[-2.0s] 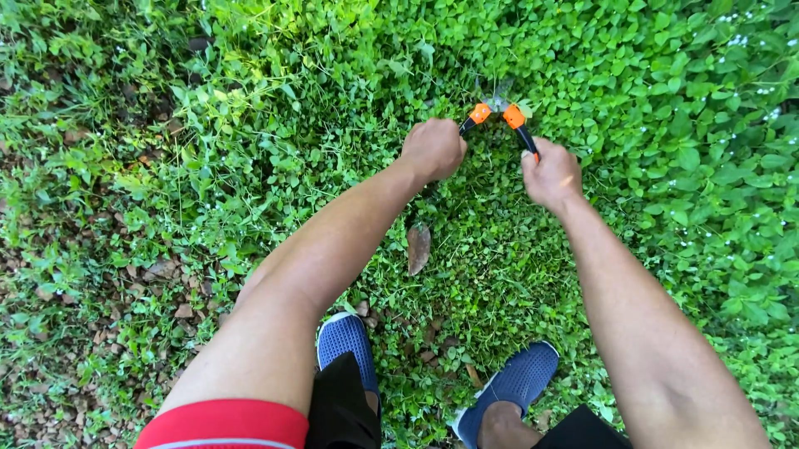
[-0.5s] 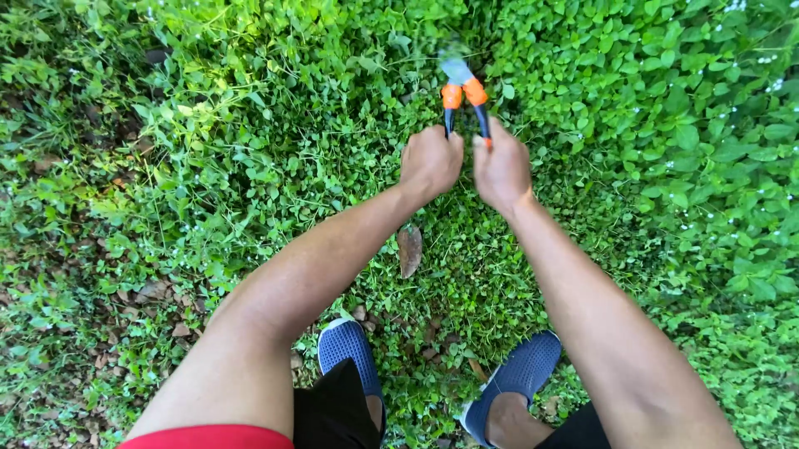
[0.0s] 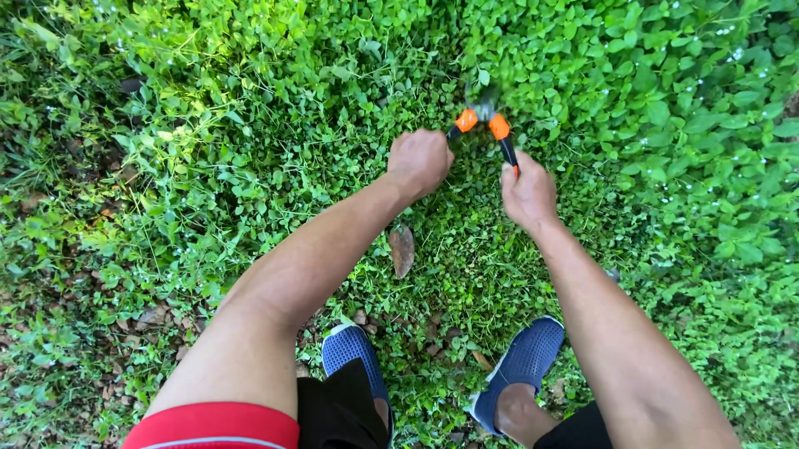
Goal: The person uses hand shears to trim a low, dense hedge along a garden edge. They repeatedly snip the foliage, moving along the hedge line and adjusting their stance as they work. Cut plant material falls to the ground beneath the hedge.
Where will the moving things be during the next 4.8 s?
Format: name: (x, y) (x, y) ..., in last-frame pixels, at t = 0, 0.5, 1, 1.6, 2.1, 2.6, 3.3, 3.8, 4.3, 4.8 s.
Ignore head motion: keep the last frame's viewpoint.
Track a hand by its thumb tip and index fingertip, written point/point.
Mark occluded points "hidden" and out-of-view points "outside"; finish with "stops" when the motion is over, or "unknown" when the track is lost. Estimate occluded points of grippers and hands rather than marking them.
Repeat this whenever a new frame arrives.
orange and black hand shears: (484, 115) (489, 143) (515, 172) (510, 130) (547, 183) (563, 189) (579, 224) (577, 210) (588, 180) (606, 175)
left hand: (444, 154)/(436, 162) (450, 183)/(437, 188) (472, 208)/(455, 208) (468, 168)/(456, 172) (498, 214)/(483, 215) (516, 215)/(498, 209) (536, 256)/(516, 255) (553, 255)/(535, 254) (534, 217)/(511, 207) (541, 203)/(521, 202)
right hand: (507, 172)/(501, 166) (507, 193)/(509, 189) (529, 222)/(540, 231) (521, 187)/(522, 190) (560, 242)/(554, 240) (567, 248)/(563, 242) (582, 277)/(582, 275) (549, 257)/(553, 259) (616, 254)/(608, 235) (634, 252)/(623, 242)

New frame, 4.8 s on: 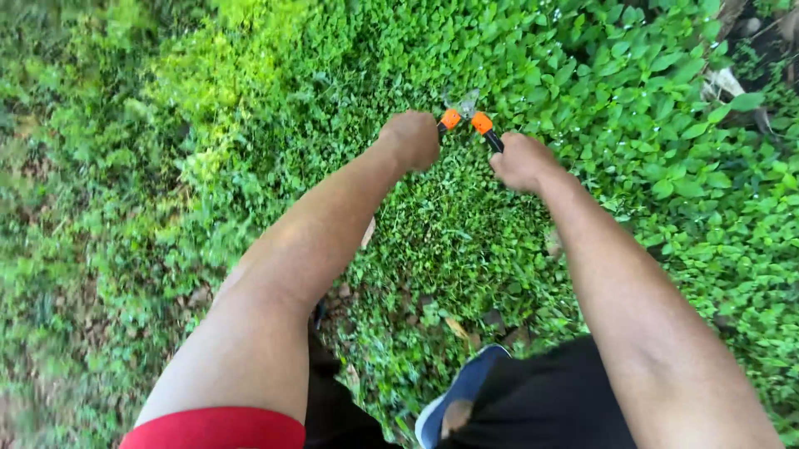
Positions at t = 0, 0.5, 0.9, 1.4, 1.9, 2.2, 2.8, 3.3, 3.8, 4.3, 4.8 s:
orange and black hand shears: (467, 115) (436, 104) (426, 96) (419, 110) (436, 88) (424, 98) (394, 86) (440, 112) (457, 97) (488, 146) (492, 133)
left hand: (433, 149)/(421, 152) (408, 139)/(398, 142) (394, 125)/(389, 128) (391, 144)/(387, 149) (411, 118)/(405, 124) (422, 134)/(418, 150) (372, 117)/(364, 121) (407, 132)/(401, 138) (444, 129)/(442, 139) (458, 175)/(448, 175) (493, 169)/(483, 179)
right hand: (495, 166)/(500, 167) (448, 144)/(458, 148) (427, 133)/(436, 141) (433, 153)/(435, 154) (429, 132)/(436, 137) (412, 134)/(417, 139) (405, 126)/(410, 129) (450, 153)/(457, 155) (452, 136)/(458, 142) (500, 189)/(504, 190) (481, 170)/(484, 176)

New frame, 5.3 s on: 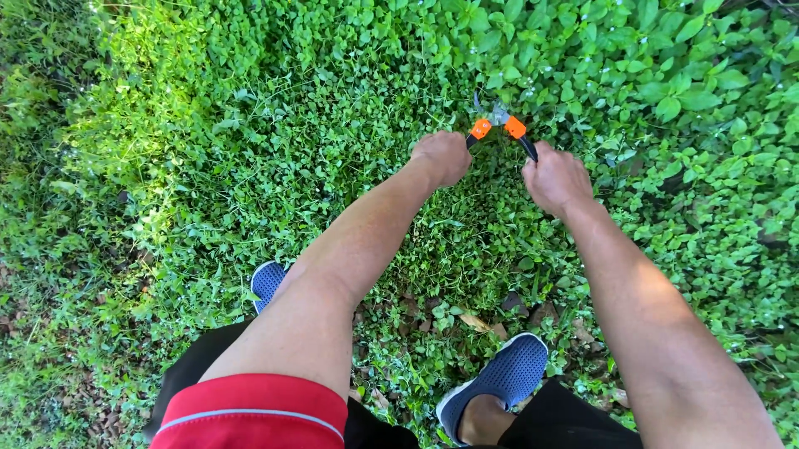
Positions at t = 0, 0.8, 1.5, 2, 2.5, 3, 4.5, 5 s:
orange and black hand shears: (498, 120) (507, 128) (523, 97) (505, 99) (499, 106) (497, 73) (533, 139) (506, 141)
left hand: (466, 156)/(453, 159) (481, 174)/(468, 174) (485, 133)/(474, 135) (508, 146)/(502, 158) (475, 156)/(464, 156) (490, 124)/(481, 135) (490, 170)/(487, 172) (506, 183)/(493, 206)
right hand: (524, 170)/(529, 169) (542, 173)/(547, 169) (536, 151)/(542, 155) (499, 142)/(505, 150) (524, 153)/(529, 146) (504, 129)/(507, 130) (540, 190)/(554, 191) (500, 192)/(512, 193)

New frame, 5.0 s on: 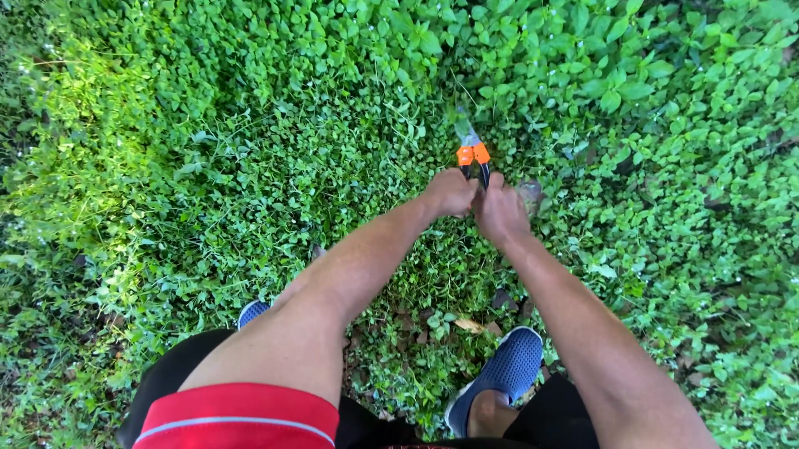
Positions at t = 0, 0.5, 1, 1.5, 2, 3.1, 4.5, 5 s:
orange and black hand shears: (472, 147) (500, 157) (445, 134) (436, 154) (391, 138) (352, 101) (333, 92) (324, 100)
left hand: (478, 187)/(469, 210) (477, 196)/(465, 200) (455, 169)/(446, 184) (424, 200)/(415, 211) (373, 180)/(373, 189) (322, 145)/(327, 151) (337, 142)/(333, 155) (336, 151)/(335, 164)
right hand: (475, 196)/(486, 196) (525, 199)/(532, 196) (456, 180)/(472, 173) (478, 191)/(480, 178) (418, 185)/(426, 179) (379, 141)/(397, 139) (377, 113)/(386, 105) (362, 130)/(369, 123)

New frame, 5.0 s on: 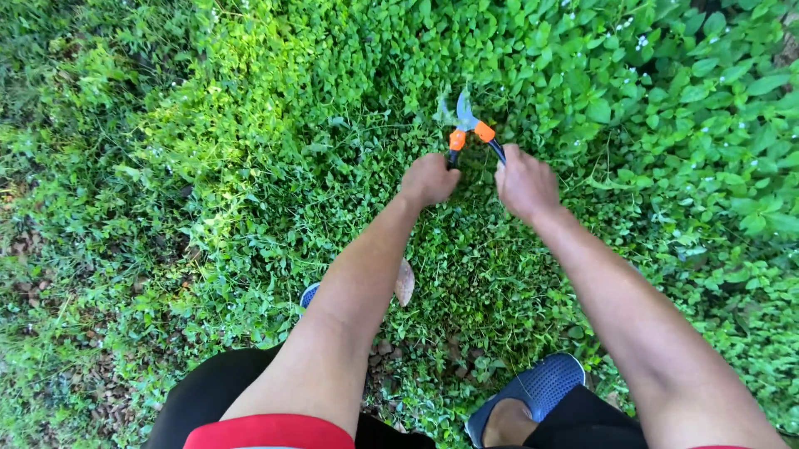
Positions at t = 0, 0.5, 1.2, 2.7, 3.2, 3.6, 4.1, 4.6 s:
orange and black hand shears: (468, 127) (456, 101) (443, 114) (439, 111) (475, 90) (467, 90) (493, 129) (509, 107)
left hand: (457, 177)/(449, 186) (447, 153)/(444, 162) (431, 167)/(425, 175) (435, 165)/(430, 177) (444, 134)/(434, 142) (468, 134)/(467, 143) (450, 168)/(447, 174) (482, 154)/(472, 160)
right hand: (497, 170)/(504, 165) (490, 142)/(498, 139) (486, 144)/(492, 142) (462, 164)/(464, 148) (510, 141)/(512, 128) (477, 146)/(483, 133) (521, 180)/(526, 172) (528, 165)/(533, 153)

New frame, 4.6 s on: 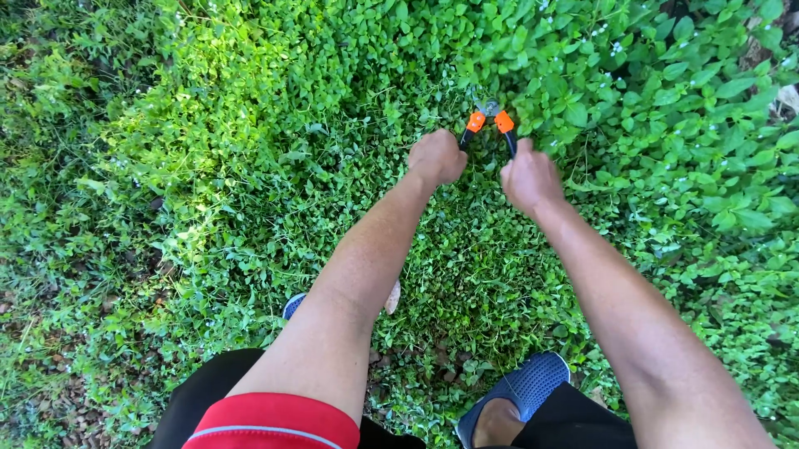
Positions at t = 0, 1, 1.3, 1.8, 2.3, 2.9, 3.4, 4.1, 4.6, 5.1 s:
orange and black hand shears: (489, 112) (473, 95) (470, 115) (504, 146) (486, 126) (496, 108) (490, 128) (523, 143) (497, 159) (512, 133)
left hand: (464, 160)/(454, 165) (448, 140)/(442, 146) (462, 167)/(454, 166) (466, 174)/(459, 178) (488, 166)/(475, 169) (462, 141)/(447, 139) (466, 165)/(455, 171) (487, 182)/(476, 180) (465, 187)/(452, 198) (481, 169)/(469, 173)
right hand: (510, 171)/(514, 159) (500, 148)/(502, 139) (483, 172)/(487, 156) (524, 202)/(531, 194) (486, 183)/(497, 179) (524, 162)/(523, 154) (504, 186)/(508, 171) (544, 197)/(554, 179) (510, 212)/(520, 202) (536, 184)/(543, 176)

